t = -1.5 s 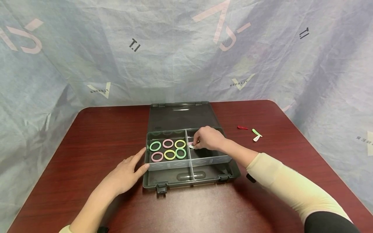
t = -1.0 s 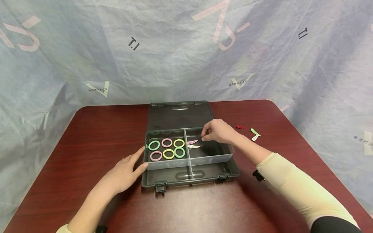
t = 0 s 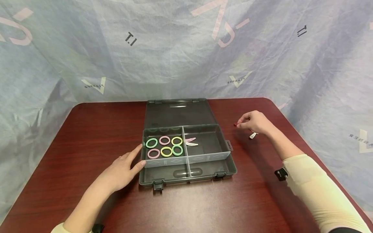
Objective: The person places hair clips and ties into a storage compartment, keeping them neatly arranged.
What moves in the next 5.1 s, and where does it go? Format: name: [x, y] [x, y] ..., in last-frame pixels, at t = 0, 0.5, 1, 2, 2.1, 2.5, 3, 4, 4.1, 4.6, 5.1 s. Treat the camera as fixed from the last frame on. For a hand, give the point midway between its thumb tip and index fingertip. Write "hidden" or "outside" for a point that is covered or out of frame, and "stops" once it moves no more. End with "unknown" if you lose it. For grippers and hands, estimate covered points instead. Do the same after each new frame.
green hair clip: [253, 131] [253, 131] [251, 128] [253, 128] [253, 126] [240, 121] [216, 129] [193, 149] stops
right hand: [239, 126] [251, 129] [254, 129] [254, 126] [253, 124] [240, 119] [215, 128] [193, 148] [192, 148] [192, 147] [204, 132]

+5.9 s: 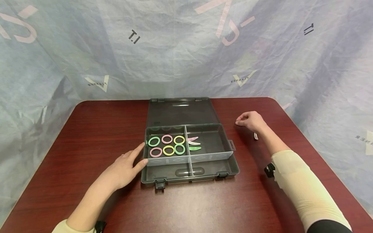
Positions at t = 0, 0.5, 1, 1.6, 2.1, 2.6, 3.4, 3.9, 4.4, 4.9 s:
red hair clip: [241, 124] [240, 124] [241, 125] [242, 126] [226, 123] [216, 130] [208, 140] stops
right hand: [239, 123] [242, 124] [242, 125] [242, 125] [226, 121] [215, 128] [206, 140] [206, 140] [205, 139] [205, 136]

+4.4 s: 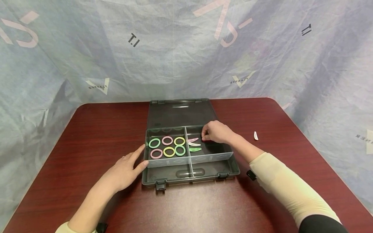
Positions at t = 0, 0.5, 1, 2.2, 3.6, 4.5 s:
white hair clip: [256, 135] [256, 135] hidden [255, 135] [251, 135] [236, 129]
right hand: [205, 140] [205, 136] [215, 127] [253, 131] [255, 135] [239, 129]

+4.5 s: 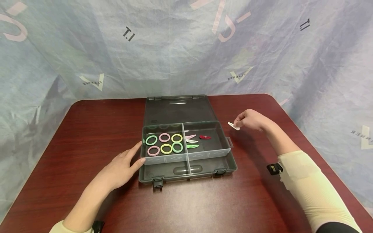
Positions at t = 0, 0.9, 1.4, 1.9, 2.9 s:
white hair clip: [234, 126] [218, 132] [207, 139] [206, 142] [206, 143]
right hand: [236, 126] [220, 132] [210, 139] [209, 142] [209, 143]

